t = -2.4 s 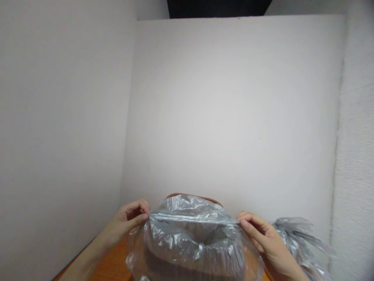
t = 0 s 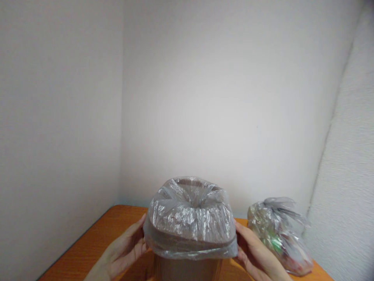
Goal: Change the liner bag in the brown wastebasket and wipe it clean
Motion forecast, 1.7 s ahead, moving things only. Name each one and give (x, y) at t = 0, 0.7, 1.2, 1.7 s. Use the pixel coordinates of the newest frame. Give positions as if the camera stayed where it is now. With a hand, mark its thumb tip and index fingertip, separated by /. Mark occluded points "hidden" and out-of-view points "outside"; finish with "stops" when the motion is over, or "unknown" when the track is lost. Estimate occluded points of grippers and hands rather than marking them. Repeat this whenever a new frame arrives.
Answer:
empty translucent gray liner bag: (191, 217) (192, 218) (191, 222) (191, 225)
left hand: (150, 220)/(153, 218) (139, 236)/(140, 236) (141, 244)/(145, 240) (143, 260)/(143, 248)

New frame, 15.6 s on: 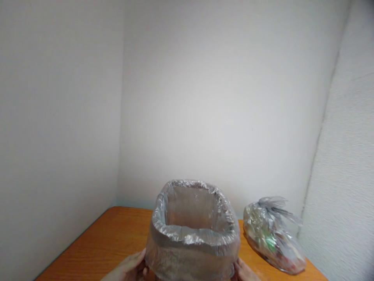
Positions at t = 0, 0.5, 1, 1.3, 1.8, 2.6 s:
empty translucent gray liner bag: (193, 228) (195, 227) (194, 225) (194, 220) (195, 224) (195, 226)
left hand: (150, 246)/(152, 251) (156, 200)/(169, 203) (151, 204)/(158, 199) (137, 205)/(149, 196) (139, 214)/(153, 203) (138, 215)/(151, 204)

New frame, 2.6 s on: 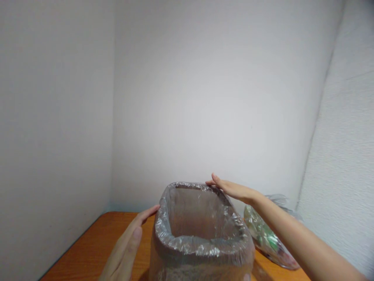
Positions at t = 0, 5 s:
empty translucent gray liner bag: (202, 233) (185, 229)
tied plastic bag full of trash: (270, 237) (252, 260)
left hand: (138, 226)/(152, 211) (143, 269)/(135, 249)
right hand: (211, 176)/(206, 185) (232, 272)/(227, 262)

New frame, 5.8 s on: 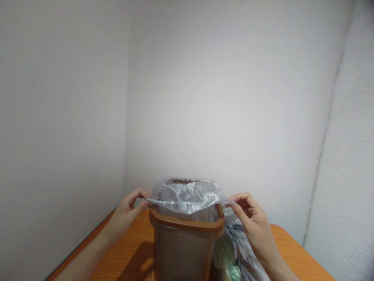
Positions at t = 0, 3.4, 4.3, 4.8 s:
empty translucent gray liner bag: (187, 197) (133, 276) (128, 276) (131, 271)
left hand: (150, 199)/(147, 203) (57, 230)/(72, 211) outside outside/(191, 269)

